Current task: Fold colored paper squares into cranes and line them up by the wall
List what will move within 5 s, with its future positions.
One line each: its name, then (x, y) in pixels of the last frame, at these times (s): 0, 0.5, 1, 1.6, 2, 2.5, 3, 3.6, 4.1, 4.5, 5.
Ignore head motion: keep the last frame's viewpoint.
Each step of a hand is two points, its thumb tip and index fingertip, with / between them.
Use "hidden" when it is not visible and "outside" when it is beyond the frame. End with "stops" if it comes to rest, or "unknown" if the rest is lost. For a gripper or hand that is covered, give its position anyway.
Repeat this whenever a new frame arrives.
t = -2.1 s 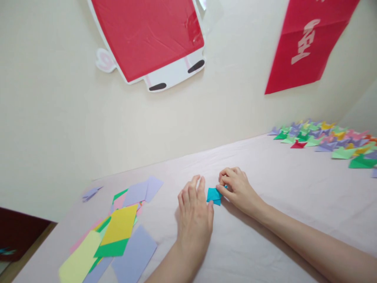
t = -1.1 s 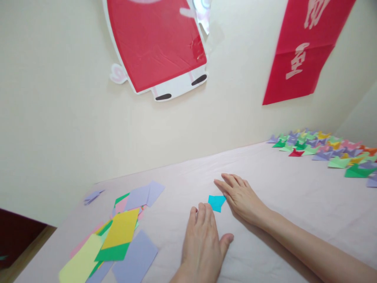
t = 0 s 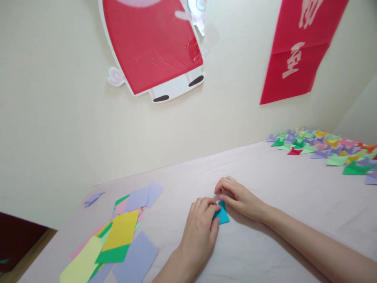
left hand: (215, 218)/(225, 214) (208, 226)/(222, 218) (214, 226)/(221, 223) (218, 226)/(221, 221) (219, 220)/(220, 219) (214, 216)/(221, 218) (218, 209)/(221, 212) (215, 203)/(218, 209) (215, 212)/(218, 209) (213, 211)/(218, 210) (215, 201)/(217, 209)
right hand: (221, 194)/(218, 197) (223, 220)/(223, 222) (222, 213)/(226, 221) (222, 217)/(225, 222) (225, 211)/(224, 218) (226, 207)/(223, 213) (224, 208)/(224, 211) (220, 208)/(221, 208) stops

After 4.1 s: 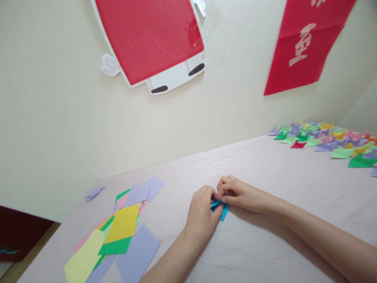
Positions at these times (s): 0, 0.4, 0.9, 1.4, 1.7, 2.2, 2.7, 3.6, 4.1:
left hand: (216, 205)/(219, 203) (214, 204)/(219, 203) (216, 195)/(218, 202) (216, 206)/(218, 203) (214, 204)/(217, 203) (217, 195)/(218, 203) (219, 198)/(218, 202) (214, 198)/(219, 201) (229, 237)/(222, 213)

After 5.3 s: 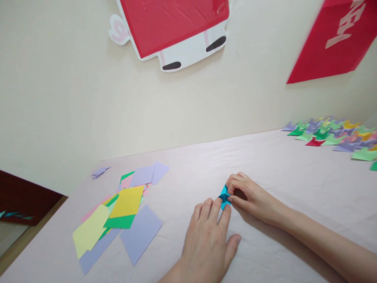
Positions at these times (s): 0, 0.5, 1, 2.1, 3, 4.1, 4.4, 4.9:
turquoise origami paper: (224, 197) (224, 194) (224, 195) (224, 195) (223, 205) (224, 203) (226, 200) (226, 200)
left hand: (239, 236)/(231, 208) (243, 235)/(232, 206) (245, 236)/(232, 206) (244, 236)/(233, 208) (237, 237)/(230, 215) (228, 232)/(226, 208) (233, 232)/(226, 209) (239, 234)/(227, 206)
right hand: (228, 194)/(233, 200) (227, 193)/(231, 198) (226, 190)/(230, 195) (229, 179)/(230, 186) (232, 208)/(215, 204) (227, 200)/(221, 204) (226, 198)/(220, 199) (229, 195)/(222, 197)

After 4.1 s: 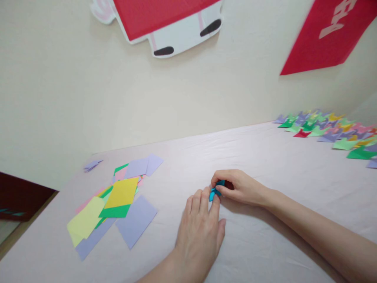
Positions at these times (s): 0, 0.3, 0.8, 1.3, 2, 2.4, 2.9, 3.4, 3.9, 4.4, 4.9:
left hand: (219, 216)/(217, 195) (223, 215)/(218, 196) (228, 217)/(219, 194) (233, 222)/(219, 191) (233, 222)/(219, 191) (233, 223)/(220, 190) (233, 224)/(219, 191) (233, 224)/(219, 191) (234, 225)/(219, 190) (229, 221)/(213, 193) (229, 223)/(212, 193)
right hand: (218, 188)/(213, 191) (218, 186)/(212, 188) (221, 183)/(214, 185) (216, 178)/(223, 186) (214, 179)/(221, 186) (213, 173)/(222, 184) (216, 184)/(221, 186) (216, 177)/(221, 183) (218, 178)/(222, 182) (219, 178)/(220, 181) (216, 180)/(213, 167)

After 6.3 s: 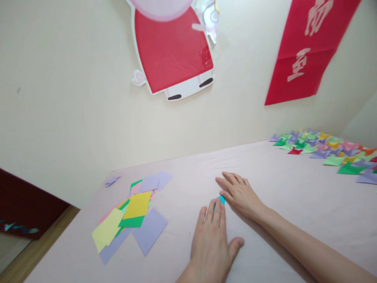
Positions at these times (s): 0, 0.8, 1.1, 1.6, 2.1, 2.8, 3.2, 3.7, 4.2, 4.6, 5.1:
turquoise origami paper: (220, 201) (220, 201) (219, 200) (217, 200) (217, 202) (215, 187) (214, 187) (211, 185) (213, 188) (214, 190) (214, 187)
left hand: (243, 237)/(224, 206) (221, 204)/(218, 197) (221, 204)/(220, 199) (220, 200)/(219, 200) (217, 199)/(217, 204) (210, 188)/(210, 190) (212, 188)/(211, 189) (213, 188)/(213, 187) (212, 186)/(211, 188) (210, 185)/(209, 189) (215, 189)/(215, 191)
right hand: (223, 190)/(217, 179) (226, 191)/(220, 193) (227, 195)/(224, 199) (221, 195)/(224, 201) (219, 196)/(223, 201) (215, 188)/(219, 194) (215, 184)/(215, 184) (215, 186)/(216, 187) (216, 185)/(220, 191) (218, 187)/(219, 187) (216, 184)/(218, 188)

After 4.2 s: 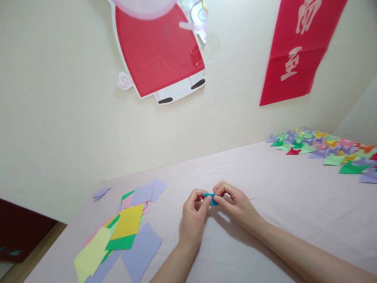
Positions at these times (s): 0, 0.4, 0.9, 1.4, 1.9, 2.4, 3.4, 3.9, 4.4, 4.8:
left hand: (210, 196)/(209, 198) (208, 195)/(207, 199) (214, 199)/(214, 201) (213, 199)/(213, 205) (211, 199)/(213, 204) (212, 199)/(212, 203) (210, 197)/(211, 199) stops

